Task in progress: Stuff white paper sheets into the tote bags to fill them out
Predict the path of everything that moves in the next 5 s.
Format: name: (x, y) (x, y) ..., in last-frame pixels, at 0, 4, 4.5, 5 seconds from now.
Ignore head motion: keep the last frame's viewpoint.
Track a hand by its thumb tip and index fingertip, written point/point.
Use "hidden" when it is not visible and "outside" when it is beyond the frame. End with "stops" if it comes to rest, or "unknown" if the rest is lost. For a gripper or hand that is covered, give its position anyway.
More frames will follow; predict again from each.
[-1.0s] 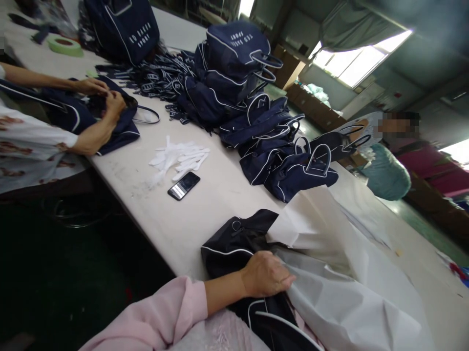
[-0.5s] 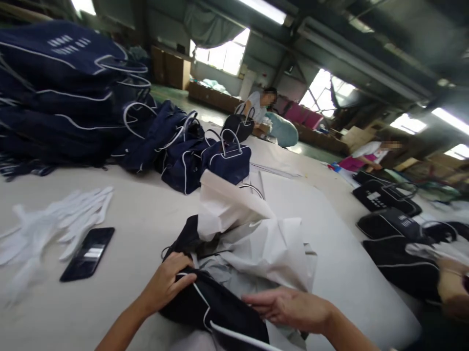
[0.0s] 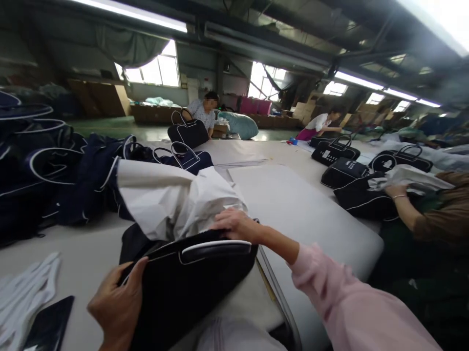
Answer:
black tote bag with white piping: (191, 285) (186, 251) (175, 270) (192, 272)
crumpled white paper sheet: (185, 202) hidden hidden (176, 298)
left hand: (141, 259)/(134, 263) (149, 270)/(150, 259) (156, 273)/(162, 262) (152, 299)/(154, 306)

